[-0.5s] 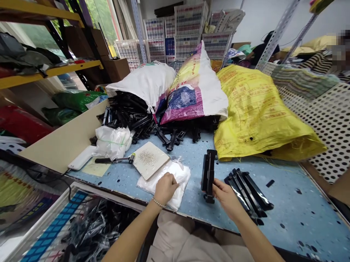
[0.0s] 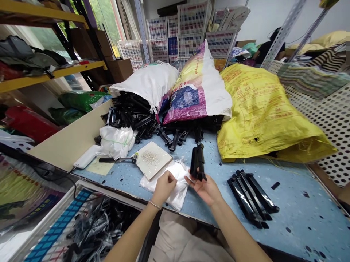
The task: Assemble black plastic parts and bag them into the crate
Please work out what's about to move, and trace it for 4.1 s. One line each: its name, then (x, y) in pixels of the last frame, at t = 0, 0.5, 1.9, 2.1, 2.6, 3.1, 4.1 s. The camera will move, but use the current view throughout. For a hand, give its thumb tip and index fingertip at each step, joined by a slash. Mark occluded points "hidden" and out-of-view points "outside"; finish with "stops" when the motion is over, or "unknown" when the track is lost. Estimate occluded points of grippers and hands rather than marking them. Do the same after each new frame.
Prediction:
black plastic part pair: (198, 163) (204, 164) (191, 192) (190, 190) (159, 222) hidden hidden
black plastic part pair: (244, 201) (244, 201) (244, 201) (244, 201) (244, 201) (208, 191) (193, 165)
small clear plastic bag: (175, 183) (175, 182) (175, 179) (179, 178) (157, 209) hidden hidden
left hand: (178, 182)/(175, 183) (181, 181)/(175, 182) (164, 182)/(173, 163) (168, 189)/(181, 170) (144, 235)/(162, 220) (114, 225)/(116, 227) (181, 190)/(172, 186)
right hand: (200, 170)/(198, 172) (204, 172)/(202, 173) (194, 199)/(185, 200) (195, 197)/(186, 197) (199, 216)/(191, 208) (217, 205)/(204, 204) (192, 169)/(187, 175)

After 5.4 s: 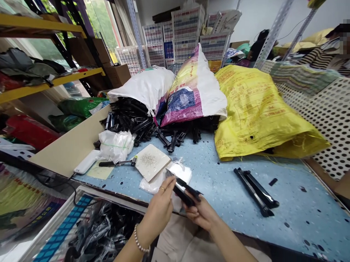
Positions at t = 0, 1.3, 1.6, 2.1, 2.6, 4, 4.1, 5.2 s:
black plastic part pair: (256, 191) (243, 185) (209, 180) (198, 168) (193, 181) hidden hidden hidden
left hand: (164, 200)/(175, 179) (136, 207)/(135, 215) (181, 188)/(182, 190) (176, 183)/(175, 187) (164, 184)/(172, 170) unknown
right hand: (186, 193)/(185, 202) (247, 196)/(246, 196) (214, 188)/(211, 186) (199, 178)/(197, 180) (197, 193)/(194, 196) (203, 185)/(201, 185) (203, 186)/(200, 185) (219, 162)/(215, 168)

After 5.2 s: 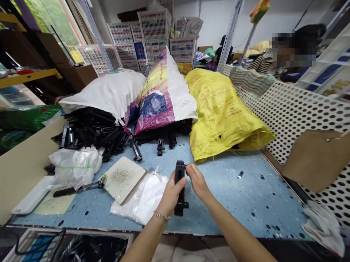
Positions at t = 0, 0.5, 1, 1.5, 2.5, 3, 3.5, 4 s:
black plastic part pair: (180, 188) (183, 193) (199, 208) stops
black plastic part pair: hidden hidden (168, 165) (170, 181) (191, 211) stops
black plastic part pair: hidden hidden hidden hidden (151, 181) (167, 196) (175, 203) (185, 194)
right hand: (191, 170)/(188, 177) (177, 153)/(177, 153) (176, 170)/(175, 159) (184, 178)/(180, 183) (171, 184)/(160, 182) (180, 183)/(179, 181) (177, 144)/(176, 144) (179, 153)/(181, 156)

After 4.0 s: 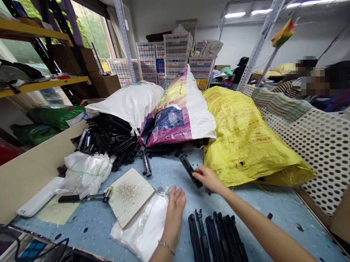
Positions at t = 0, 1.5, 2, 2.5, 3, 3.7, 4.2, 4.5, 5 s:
black plastic part pair: (235, 239) (235, 239) (235, 239) (235, 239) (244, 240) (254, 249) stops
black plastic part pair: (218, 239) (218, 239) (218, 239) (218, 239) (228, 235) (234, 244) stops
black plastic part pair: (190, 170) (199, 226) stops
black plastic part pair: hidden (179, 154) (180, 216) (184, 246) (183, 242) (195, 219) (179, 204) (169, 198) (172, 201)
small clear plastic bag: hidden hidden hidden hidden hidden (158, 224) (155, 230) stops
left hand: (182, 198)/(179, 189) (184, 217)/(177, 202) (185, 205)/(181, 202) (186, 221)/(187, 227) (188, 215)/(194, 234) (164, 242)/(163, 244) (161, 238)/(153, 240) (160, 238)/(151, 237) (148, 240)/(155, 239)
right hand: (192, 175)/(195, 178) (180, 159)/(180, 161) (192, 243)/(191, 247) (199, 223)/(195, 219) (228, 234)/(221, 214) (203, 251)/(198, 233) (185, 228)/(180, 221) (175, 218)/(171, 216) (176, 220)/(173, 218)

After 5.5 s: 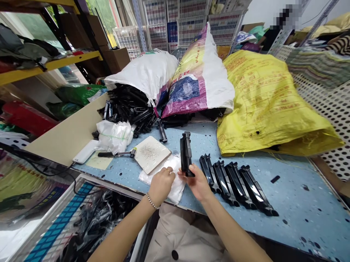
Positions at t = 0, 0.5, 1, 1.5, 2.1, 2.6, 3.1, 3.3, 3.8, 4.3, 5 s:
black plastic part pair: (225, 183) (225, 183) (225, 183) (225, 183) (225, 183) (225, 183) (225, 183) (225, 183) (225, 183) (225, 183) (205, 183)
black plastic part pair: (209, 174) (209, 174) (209, 174) (204, 176) (201, 164) (188, 159) (192, 157) (193, 158) (197, 182) (180, 191) hidden
black plastic part pair: (186, 154) (188, 187) (162, 196) hidden hidden hidden hidden hidden hidden hidden hidden
small clear plastic bag: (173, 177) (178, 174) (164, 190) hidden hidden hidden hidden hidden hidden hidden hidden
left hand: (169, 177)/(174, 179) (167, 185)/(178, 167) (154, 222)/(168, 213) unknown
right hand: (190, 167)/(187, 166) (198, 191)/(187, 199) (185, 212)/(176, 202) (207, 163)/(198, 165) (202, 175)/(196, 176) (191, 171)/(189, 170) (195, 170)/(194, 169) (193, 168)/(192, 168) (205, 195)/(192, 196) (183, 196)/(179, 196) (215, 176)/(211, 177)

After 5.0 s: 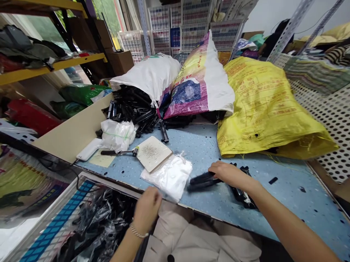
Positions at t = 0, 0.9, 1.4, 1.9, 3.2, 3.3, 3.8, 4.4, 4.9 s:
black plastic part pair: (241, 194) (241, 194) (241, 194) (241, 194) (222, 195) (209, 191) (214, 171) (202, 160) (198, 154)
black plastic part pair: (205, 180) (203, 171) (204, 196) (201, 196) hidden hidden hidden hidden hidden
left hand: (158, 199)/(159, 201) (168, 181)/(172, 182) stops
right hand: (215, 174)/(210, 176) (204, 186)/(199, 184) (209, 211)/(199, 206) (207, 210)/(191, 207) (223, 177)/(215, 179) (219, 182)/(212, 183) (214, 180)/(208, 178) (200, 170)/(196, 171) (199, 163)/(196, 165)

